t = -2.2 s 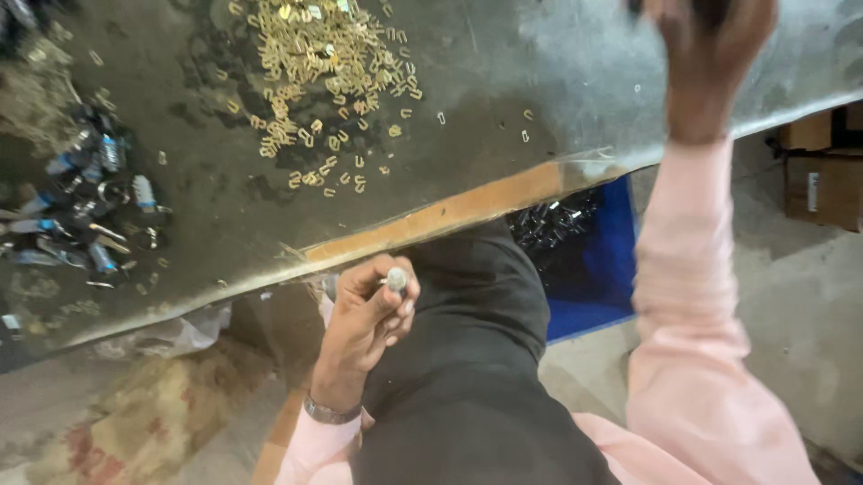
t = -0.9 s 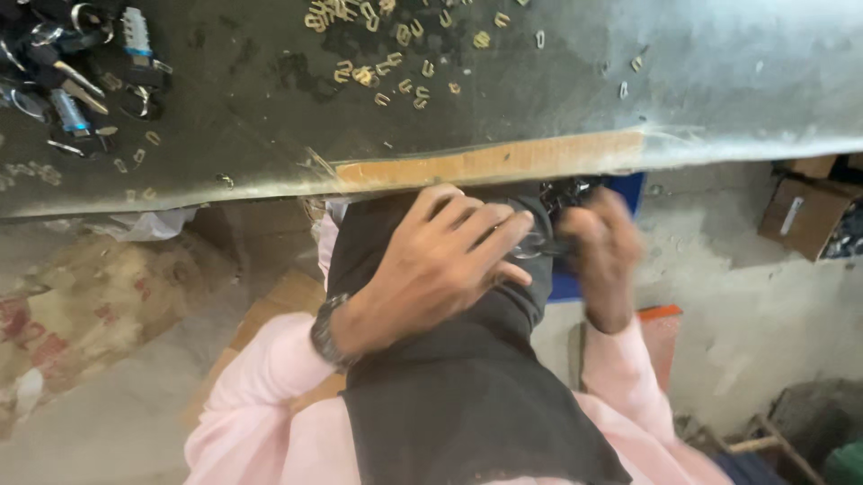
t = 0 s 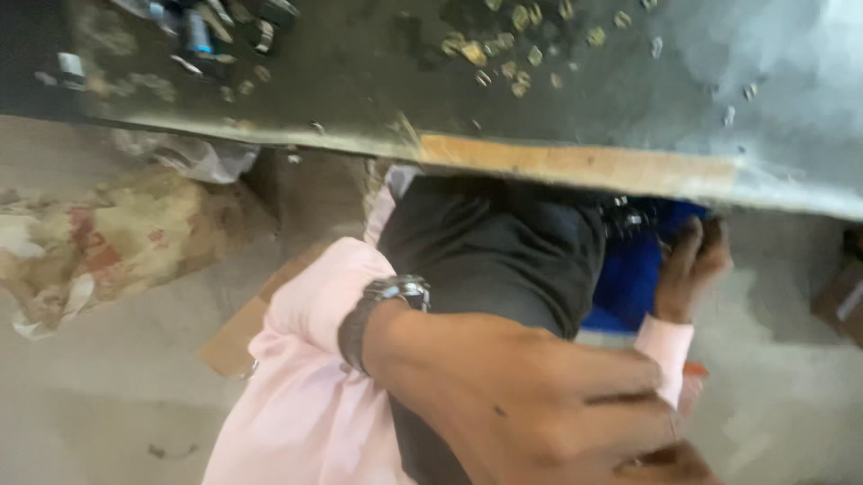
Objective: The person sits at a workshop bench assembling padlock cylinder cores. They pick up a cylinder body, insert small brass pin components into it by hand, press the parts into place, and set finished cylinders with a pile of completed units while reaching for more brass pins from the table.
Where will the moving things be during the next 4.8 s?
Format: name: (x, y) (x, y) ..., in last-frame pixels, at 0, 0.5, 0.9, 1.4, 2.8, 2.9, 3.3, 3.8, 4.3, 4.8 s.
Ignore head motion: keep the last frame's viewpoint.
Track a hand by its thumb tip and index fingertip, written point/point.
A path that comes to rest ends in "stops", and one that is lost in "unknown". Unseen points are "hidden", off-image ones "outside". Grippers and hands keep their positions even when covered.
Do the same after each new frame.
grey lock cylinder core with blue ring and key: hidden hidden hidden hidden (541, 205) (538, 212) (550, 219) (559, 228) (591, 227) (547, 216)
left hand: (599, 411)/(602, 405) (641, 406)/(641, 437) (667, 425)/(639, 426) (567, 429)/(580, 413) (538, 218)/(516, 177) (530, 216)/(507, 186) (515, 227)/(514, 209) (533, 241)/(522, 225) (531, 208)/(512, 106) (491, 190)/(488, 170)
right hand: (697, 207)/(684, 214) (704, 213)/(692, 221) (713, 219)/(695, 235) (718, 220)/(700, 222) (544, 213)/(544, 172) (538, 219)/(535, 196) (531, 231)/(545, 202) (540, 243)/(538, 211) (612, 240)/(565, 203) (543, 229)/(553, 215)

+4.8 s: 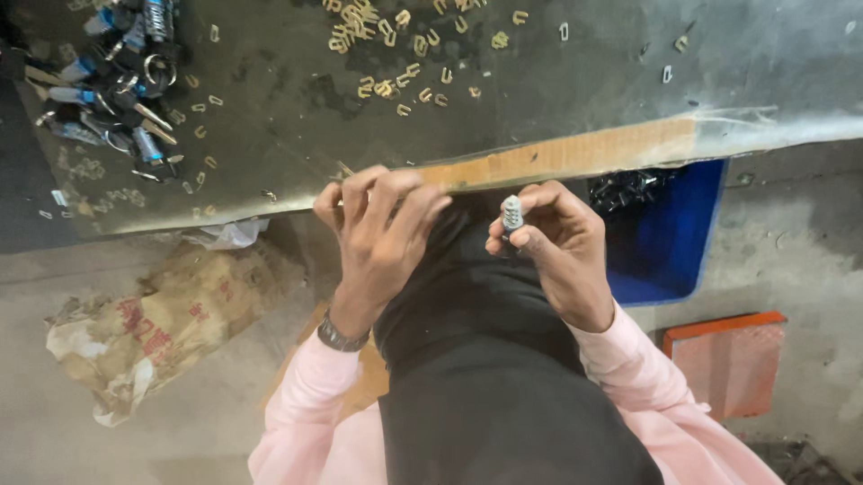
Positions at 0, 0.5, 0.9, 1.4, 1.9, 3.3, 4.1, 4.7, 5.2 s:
grey lock cylinder core with blue ring and key: (512, 216) (503, 247) (506, 249) (504, 248) (504, 252) (458, 242) (492, 231) (537, 236) hidden
black lock housing: hidden hidden hidden hidden hidden outside (533, 221) (545, 217) hidden
left hand: (449, 204)/(438, 187) (462, 248)/(459, 230) (467, 243)/(464, 229) (474, 250)/(469, 236) (486, 247)/(475, 237) (444, 251)/(462, 240) (480, 239)/(481, 238) (527, 283)/(541, 266) (162, 7)/(139, 1)
right hand: (510, 230)/(518, 212) (500, 269)/(509, 241) (509, 269)/(518, 247) (508, 265)/(518, 249) (508, 273)/(522, 254) outside (559, 192)/(550, 196) (545, 247)/(547, 230) (597, 219)/(608, 216)

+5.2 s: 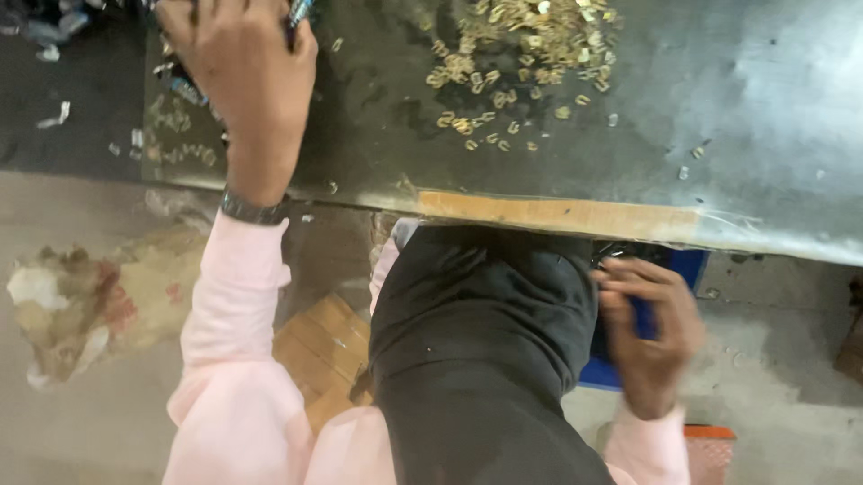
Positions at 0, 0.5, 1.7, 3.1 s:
grey lock cylinder core with blue ring and key: hidden (520, 293) (519, 265) (520, 276)
left hand: (295, 20)/(281, 11) (495, 209)/(477, 141) (485, 252)/(495, 238) (512, 274)/(514, 259)
right hand: (604, 283)/(615, 283) (493, 285)/(490, 284) (518, 281)/(524, 266) (510, 297)/(530, 281)

